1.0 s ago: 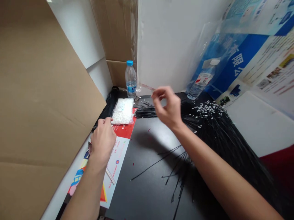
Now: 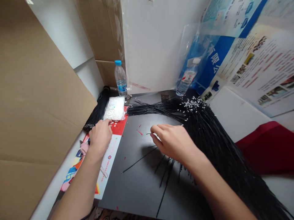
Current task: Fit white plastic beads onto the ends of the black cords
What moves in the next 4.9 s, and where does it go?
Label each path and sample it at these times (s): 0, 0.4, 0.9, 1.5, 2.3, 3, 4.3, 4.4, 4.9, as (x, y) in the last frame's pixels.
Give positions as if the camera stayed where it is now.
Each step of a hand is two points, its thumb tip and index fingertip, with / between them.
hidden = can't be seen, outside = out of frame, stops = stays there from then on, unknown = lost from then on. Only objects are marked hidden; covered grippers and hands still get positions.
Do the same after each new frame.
thin black cord: (149, 134) (144, 139) (143, 137) (143, 135) (146, 134) (147, 134) (147, 136) stops
left hand: (109, 125)/(111, 123) (111, 125)/(113, 125) (113, 126)/(115, 125) (116, 132)/(117, 133) (145, 137)/(144, 135) (147, 138)/(145, 134) (146, 137)/(145, 135) stops
right hand: (155, 132)/(157, 136) (145, 138)/(146, 140) (146, 138)/(145, 140) (146, 137)/(144, 138) (146, 136)/(144, 137) (146, 136)/(145, 139) (147, 137)/(145, 140) (147, 138)/(146, 140) (144, 140)/(145, 142)

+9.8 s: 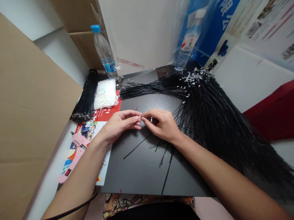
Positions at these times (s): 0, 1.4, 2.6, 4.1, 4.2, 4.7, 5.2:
thin black cord: (143, 118) (141, 120) (142, 117) (145, 114) (146, 114) (148, 112) (191, 76)
small white plastic bead: (140, 117) (140, 119) (141, 116) (142, 112) (143, 113) (144, 109) hidden
left hand: (142, 118)/(141, 116) (144, 117)/(141, 119) (145, 116)/(141, 116) (144, 113)/(142, 112) (145, 112)/(142, 111) (140, 111)/(141, 112) (101, 112)/(107, 111)
right hand: (143, 119)/(141, 121) (142, 121)/(142, 124) (142, 118)/(143, 123) (145, 116)/(143, 116) (146, 115)/(145, 116) (147, 115)/(147, 117) (186, 75)/(189, 74)

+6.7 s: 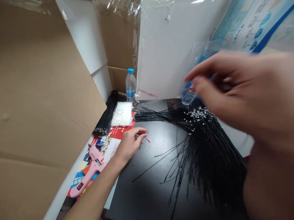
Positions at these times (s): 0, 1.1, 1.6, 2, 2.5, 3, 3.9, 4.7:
thin black cord: (188, 84) (155, 141) stops
left hand: (145, 134)/(147, 133) (155, 141)/(153, 139) (155, 141)/(152, 137) (154, 141)/(151, 138) (156, 144)/(153, 142) stops
right hand: (192, 83)/(186, 82) (156, 142)/(154, 143) (155, 142)/(154, 143) (154, 143)/(152, 144) stops

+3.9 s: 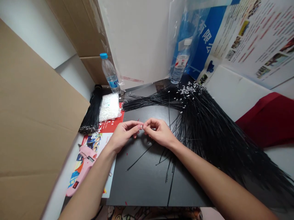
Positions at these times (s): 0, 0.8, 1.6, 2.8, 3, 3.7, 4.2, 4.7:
thin black cord: (144, 125) (144, 126) (145, 128) (144, 126) (143, 127) (165, 103) (177, 92) hidden
small white plastic bead: (142, 126) (142, 126) (143, 128) (142, 126) (141, 127) (160, 98) (175, 90) hidden
left hand: (144, 127)/(144, 126) (144, 127)/(143, 126) (145, 130)/(144, 129) (146, 127)/(142, 127) (143, 123)/(141, 123) (119, 120)/(123, 120) (107, 122)/(112, 121) (109, 122)/(115, 119)
right hand: (141, 128)/(144, 130) (142, 128)/(144, 130) (144, 131)/(145, 132) (143, 128)/(142, 131) (144, 127)/(144, 128) (165, 107)/(164, 105) (174, 93)/(177, 94) (126, 106)/(126, 108)

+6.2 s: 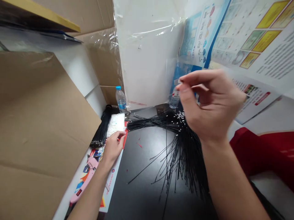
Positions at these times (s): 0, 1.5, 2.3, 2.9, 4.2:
thin black cord: (180, 84) (141, 144) stops
left hand: (124, 136)/(126, 136) (139, 142)/(138, 141) (140, 142)/(138, 140) (140, 143)/(140, 142) (142, 144)/(139, 145)
right hand: (184, 87)/(180, 84) (140, 144)/(140, 146) (140, 144)/(140, 146) (141, 145)/(140, 146) (141, 147)/(140, 148)

